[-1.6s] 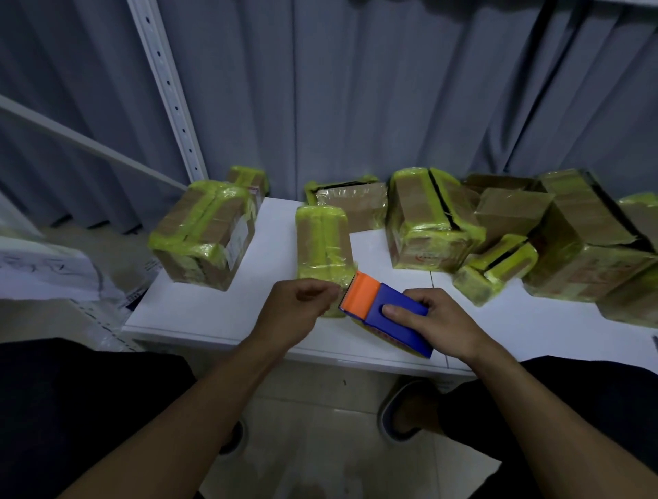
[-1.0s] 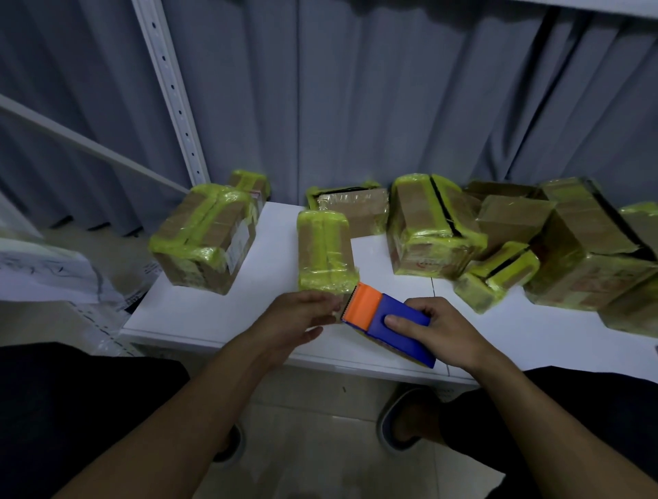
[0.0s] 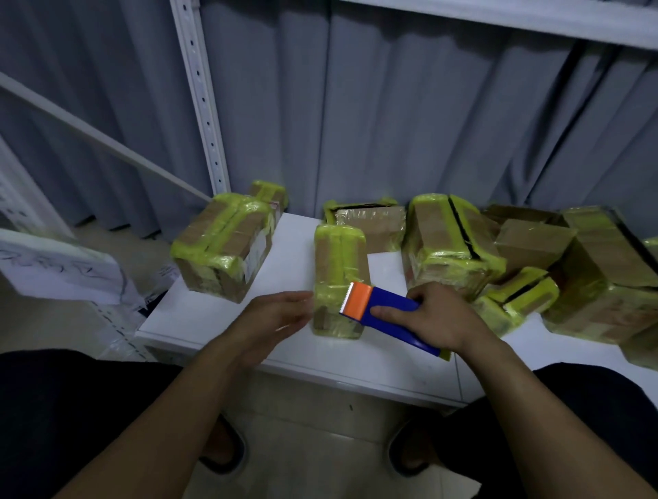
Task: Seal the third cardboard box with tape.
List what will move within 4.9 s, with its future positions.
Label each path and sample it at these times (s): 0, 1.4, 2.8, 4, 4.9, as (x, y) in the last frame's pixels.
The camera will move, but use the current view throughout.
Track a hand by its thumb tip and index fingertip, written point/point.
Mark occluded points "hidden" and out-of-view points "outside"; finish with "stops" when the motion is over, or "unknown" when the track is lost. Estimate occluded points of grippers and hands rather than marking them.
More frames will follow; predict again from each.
blue and orange tape dispenser: (396, 319) (389, 307) (388, 313) (390, 332) (409, 339)
narrow cardboard box with yellow tape: (340, 276) (340, 276) (337, 277) (325, 289) (326, 284)
left hand: (309, 299)/(315, 293) (299, 300)/(300, 297) (315, 295)/(312, 278) (296, 327)/(314, 303) (326, 318)/(326, 308)
right hand: (373, 305)/(409, 321) (364, 299)/(410, 308) (357, 308)/(402, 309) (363, 333)/(408, 332) (383, 335)/(425, 336)

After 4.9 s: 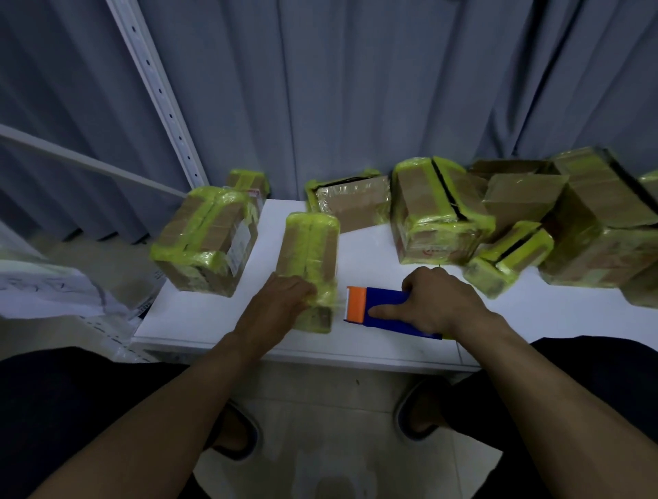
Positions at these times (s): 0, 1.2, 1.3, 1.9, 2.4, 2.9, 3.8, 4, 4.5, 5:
blue and orange tape dispenser: (395, 312) (415, 321) (414, 320) (384, 311) (369, 310) (385, 302) (400, 281) (405, 279) (400, 295) (381, 306)
narrow cardboard box with yellow tape: (308, 268) (310, 263) (311, 264) (314, 261) (313, 261) (312, 260) (317, 281) (313, 276) (326, 268) (326, 263)
left hand: (311, 301)/(311, 291) (320, 304)/(327, 287) (323, 304)/(327, 291) (311, 326)/(329, 297) (309, 317)/(329, 299) (330, 314)/(322, 299) (299, 275)/(295, 262) (375, 305)/(340, 269) (327, 305)/(329, 277) (321, 285)/(327, 278)
right hand: (367, 312)/(412, 307) (391, 316)/(433, 322) (390, 314)/(433, 321) (361, 310)/(399, 309) (350, 306)/(386, 304) (367, 293)/(404, 305) (387, 263)/(419, 291) (394, 260)/(423, 291) (390, 277)/(418, 305) (374, 294)/(405, 315)

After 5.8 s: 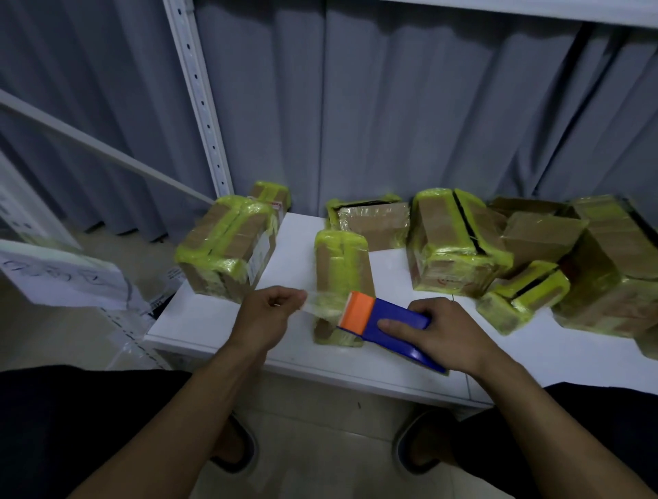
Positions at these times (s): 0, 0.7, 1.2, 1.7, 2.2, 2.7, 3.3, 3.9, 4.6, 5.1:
blue and orange tape dispenser: (392, 329) (378, 320) (362, 314) (360, 312) (363, 312) (369, 313) (367, 317) (386, 316) (412, 325) (406, 325)
left hand: (305, 292)/(305, 294) (283, 304)/(284, 307) (290, 309)/(289, 309) (312, 313)/(312, 313) (315, 311)/(328, 308) (326, 322)/(326, 294) (320, 316)/(324, 298) (331, 319)/(337, 298) (337, 318)/(336, 309) (347, 332)/(348, 306)
right hand: (381, 319)/(414, 339) (355, 316)/(401, 321) (340, 311)/(380, 297) (335, 310)/(373, 290) (337, 312)/(378, 292) (347, 313)/(387, 296) (349, 317)/(387, 307) (366, 316)/(403, 305) (395, 322)/(438, 324) (381, 324)/(425, 320)

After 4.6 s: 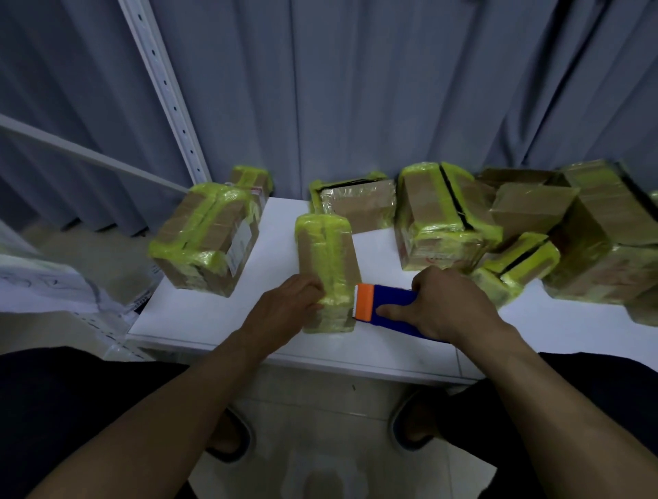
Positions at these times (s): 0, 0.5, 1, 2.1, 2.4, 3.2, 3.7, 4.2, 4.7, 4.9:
blue and orange tape dispenser: (397, 310) (391, 309) (392, 316) (369, 315) (381, 325) (372, 319) (353, 309) (355, 305) (346, 214) (342, 206)
narrow cardboard box with yellow tape: (328, 270) (326, 268) (321, 269) (302, 264) (300, 264) (303, 263) (300, 260) (279, 259) (276, 222) (278, 204)
left hand: (320, 306)/(319, 297) (331, 320)/(331, 293) (316, 311)/(319, 297) (300, 311)/(310, 293) (293, 305)/(304, 291) (319, 314)/(310, 294) (320, 310)/(308, 295) (311, 308)/(299, 291) (295, 243)/(293, 231) (298, 222)/(294, 210)
right hand: (378, 308)/(424, 307) (366, 310)/(411, 303) (371, 312)/(413, 318) (349, 313)/(385, 315) (362, 322)/(399, 327) (350, 316)/(388, 317) (337, 308)/(366, 304) (334, 297)/(374, 307) (336, 198)/(365, 223) (333, 190)/(356, 215)

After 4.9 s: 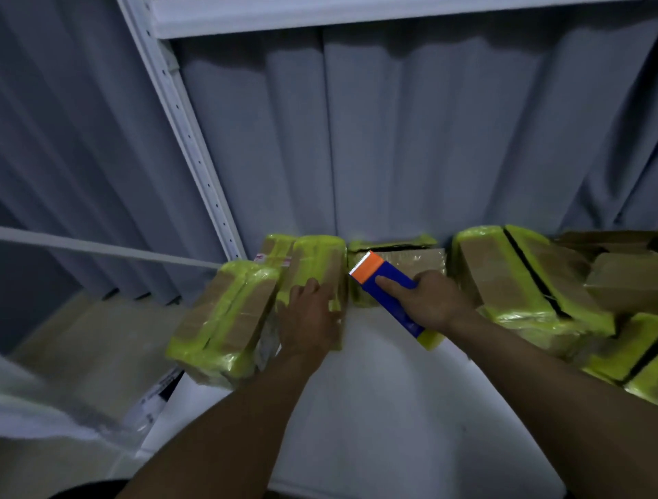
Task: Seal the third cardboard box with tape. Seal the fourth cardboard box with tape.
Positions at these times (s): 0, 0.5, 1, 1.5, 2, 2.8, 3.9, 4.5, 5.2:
blue and orange tape dispenser: (393, 295) (396, 291) (441, 275) (478, 287) (421, 284) (346, 297) (458, 280) (442, 386) (413, 403)
narrow cardboard box with yellow tape: (314, 287) (309, 260) (309, 254) (309, 254) (312, 283) (319, 267) stops
cardboard box with clear and yellow tape: (401, 268) (401, 268) (391, 266) (415, 301) (400, 291) (400, 291) (414, 305) (387, 473) (395, 461)
large yellow-taped box with white label: (226, 322) (226, 322) (226, 322) (226, 322) (226, 322) (209, 329) (223, 325) stops
left hand: (338, 310)/(332, 295) (333, 287)/(320, 275) (367, 252)/(366, 257) (375, 308)/(385, 291) (332, 291)/(323, 273) (258, 311)/(232, 274) (375, 306)/(386, 293) (340, 472)/(364, 411) outside/(367, 419)
right hand: (380, 277)/(411, 306) (384, 270)/(404, 297) (437, 249)/(442, 281) (471, 252)/(487, 293) (411, 255)/(433, 292) (328, 269)/(352, 299) (451, 247)/(471, 284) (425, 343)/(451, 381) (396, 371)/(427, 412)

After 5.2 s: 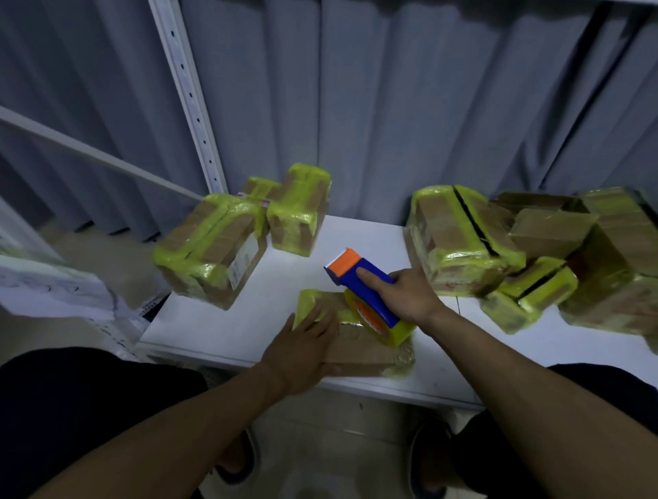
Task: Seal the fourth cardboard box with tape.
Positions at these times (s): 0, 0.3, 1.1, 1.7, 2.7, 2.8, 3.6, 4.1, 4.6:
blue and orange tape dispenser: (369, 293) (376, 292) (373, 290) (359, 287) (362, 307) (361, 307) (355, 312) (364, 317) (365, 308)
left hand: (344, 372)/(333, 317) (349, 359)/(331, 311) (325, 261)/(332, 265) (274, 269)/(277, 271) (286, 316)/(286, 323) (292, 321)/(287, 327) (307, 322)/(310, 327) (332, 349)/(316, 295) (338, 356)/(317, 294)
right hand: (359, 270)/(378, 300) (371, 267)/(385, 297) (362, 276)/(375, 294) (335, 276)/(372, 290) (329, 314)/(372, 293) (327, 316)/(370, 293) (319, 321)/(360, 296) (347, 308)/(368, 287) (352, 295)/(378, 296)

